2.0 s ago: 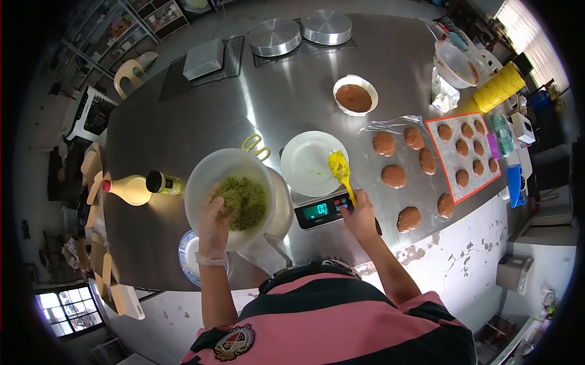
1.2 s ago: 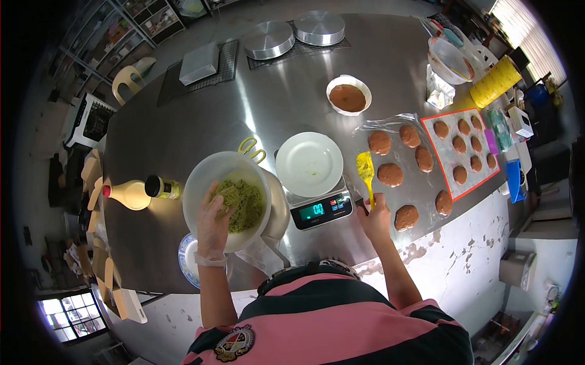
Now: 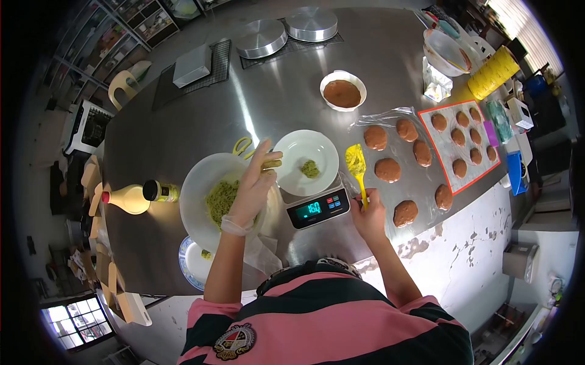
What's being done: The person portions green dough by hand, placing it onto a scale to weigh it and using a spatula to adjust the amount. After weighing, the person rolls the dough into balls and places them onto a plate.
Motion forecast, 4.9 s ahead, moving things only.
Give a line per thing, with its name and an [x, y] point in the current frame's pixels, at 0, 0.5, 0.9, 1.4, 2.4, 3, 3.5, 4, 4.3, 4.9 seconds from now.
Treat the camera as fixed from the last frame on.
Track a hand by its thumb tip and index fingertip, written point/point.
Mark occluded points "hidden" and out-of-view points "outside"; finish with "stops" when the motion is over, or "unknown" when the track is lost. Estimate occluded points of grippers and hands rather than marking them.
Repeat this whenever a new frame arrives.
yellow spatula: [359, 174] [292, 187] [229, 184] [232, 189] [250, 183] [259, 181] [330, 169] [338, 169] [344, 167] [344, 171]
left hand: [274, 175]/[270, 142] [221, 191]/[222, 181] [221, 201]/[222, 186] [226, 199]/[225, 185] [211, 188]/[211, 171] [205, 192]/[206, 174] [300, 174]/[303, 160] [306, 168]/[308, 159] [297, 168]/[301, 159] [290, 169]/[293, 155]
right hand: [354, 201]/[364, 196] [318, 207]/[319, 199] [243, 188]/[246, 187] [242, 189]/[243, 182] [275, 187]/[273, 184] [286, 187]/[284, 182] [355, 180]/[351, 175] [361, 185]/[358, 178] [365, 184]/[363, 179] [366, 186]/[364, 181]

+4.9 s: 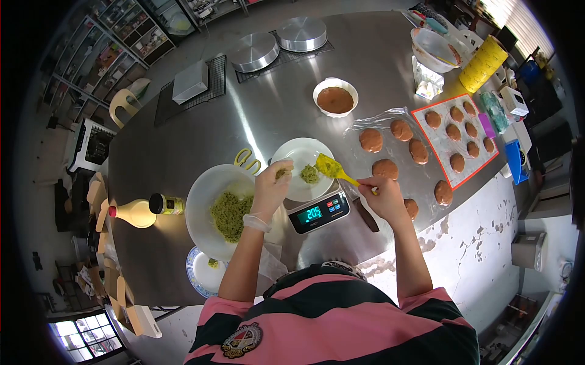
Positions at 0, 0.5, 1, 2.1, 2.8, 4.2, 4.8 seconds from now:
yellow spatula: [340, 173] [347, 168] [331, 165] [212, 224] [211, 224] [210, 221] [214, 219]
green dough portion: [310, 174] [314, 176] [280, 172] [205, 224] [203, 225] [194, 224] [198, 225]
left hand: [288, 175]/[290, 162] [318, 180]/[314, 159] [276, 165]/[281, 157] [188, 212]/[201, 196] [186, 212]/[198, 193] [172, 219]/[182, 196] [177, 214]/[192, 196]
right hand: [362, 187]/[360, 182] [369, 183]/[367, 177] [354, 184]/[353, 176] [245, 236]/[232, 228] [239, 237]/[232, 229] [239, 236]/[234, 228] [244, 231]/[238, 224]

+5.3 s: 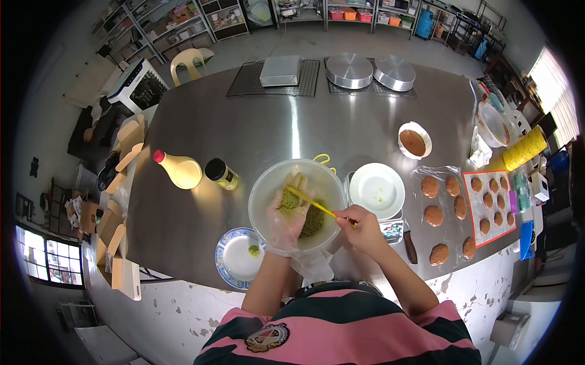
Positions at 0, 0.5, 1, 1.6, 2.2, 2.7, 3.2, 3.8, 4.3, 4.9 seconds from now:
yellow spatula: [313, 203] [309, 208] [312, 208] [325, 206] [309, 212] [315, 208] [315, 209] [312, 209] [312, 201] [304, 208]
left hand: [278, 189]/[290, 174] [269, 187]/[286, 174] [271, 185]/[290, 177] [283, 192]/[293, 185] [278, 189]/[295, 188] [286, 189]/[297, 183] [279, 191]/[291, 180] [284, 191]/[290, 181] [275, 190]/[289, 176] [278, 184]/[285, 173]
right hand: [338, 221]/[334, 213] [334, 227]/[329, 219] [333, 229]/[330, 221] [342, 224]/[340, 217] [336, 228]/[332, 222] [338, 228]/[334, 221] [337, 227]/[339, 222] [335, 229]/[336, 225] [338, 222]/[338, 220] [331, 230]/[331, 226]

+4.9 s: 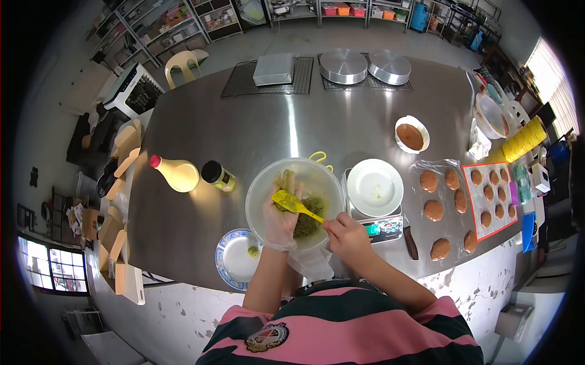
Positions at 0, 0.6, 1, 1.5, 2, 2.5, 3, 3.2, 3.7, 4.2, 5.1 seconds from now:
yellow spatula: [300, 208] [300, 213] [300, 214] [308, 206] [322, 202] [316, 200] [364, 194] [399, 193] [410, 196] [411, 195] [414, 204]
green dough portion: [282, 204] [283, 208] [284, 211] [287, 204] [284, 200] [286, 203] [348, 187] [380, 191] [386, 196] [386, 196] [378, 192]
left hand: [273, 184]/[280, 173] [269, 187]/[281, 174] [264, 185]/[293, 172] [274, 187]/[293, 178] [269, 187]/[287, 176] [265, 183]/[285, 167] [337, 166]/[353, 170] [375, 169]/[385, 178] [379, 175]/[384, 181] [386, 186]/[382, 174] [378, 197]/[381, 185]
right hand: [327, 229]/[328, 226] [325, 235]/[325, 233] [327, 233]/[330, 230] [334, 226]/[335, 222] [345, 219]/[348, 214] [339, 220]/[341, 219] [379, 220]/[379, 219] [413, 219]/[414, 218] [421, 219]/[422, 219] [421, 217]/[422, 218] [421, 230]/[421, 231]

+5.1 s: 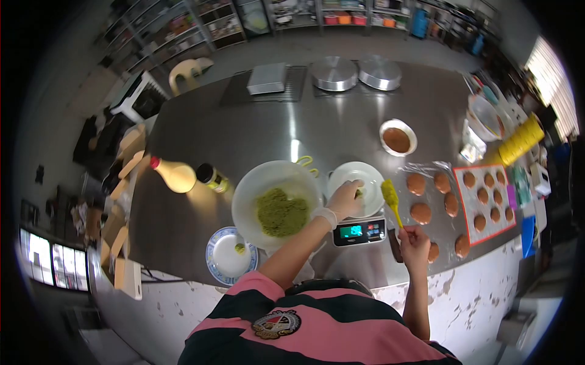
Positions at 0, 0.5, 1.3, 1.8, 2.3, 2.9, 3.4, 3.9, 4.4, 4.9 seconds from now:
yellow spatula: [394, 204] [340, 203] [299, 201] [295, 201] [298, 205] [293, 209] [298, 206] [305, 201] [383, 200] [389, 204]
green dough portion: [358, 193] [216, 235] [228, 242] stops
green dough portion: hidden hidden hidden hidden hidden hidden [278, 203] [273, 198] [354, 188] [363, 200]
left hand: [358, 198]/[361, 186] [215, 234]/[214, 224] [249, 213]/[247, 197] [236, 209]/[238, 192] [230, 215]/[236, 193] [272, 210]/[268, 194] [276, 211]/[279, 197] [264, 200]/[275, 185] [352, 196]/[361, 179] [359, 206]/[371, 193]
right hand: [401, 231]/[402, 232] [355, 226]/[358, 227] [311, 207]/[314, 207] [307, 211]/[308, 209] [307, 205]/[309, 207] [303, 211]/[306, 212] [311, 214]/[314, 213] [322, 216]/[324, 213] [394, 221]/[395, 219] [399, 223]/[400, 221]

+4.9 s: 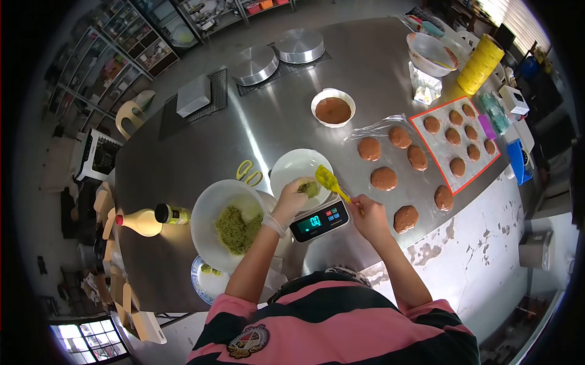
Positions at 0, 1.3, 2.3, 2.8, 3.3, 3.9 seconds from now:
yellow spatula: [335, 187] [243, 222] [246, 205] [331, 181] [323, 190] [336, 182]
left hand: [305, 198]/[315, 180] [221, 224]/[222, 213] [222, 217]/[219, 201] [308, 184]/[305, 164] [305, 185]/[304, 170] [283, 178]/[285, 167]
right hand: [352, 204]/[353, 201] [263, 228]/[264, 226] [270, 215]/[271, 212] [352, 199]/[353, 196] [343, 213]/[343, 208] [354, 204]/[354, 201]

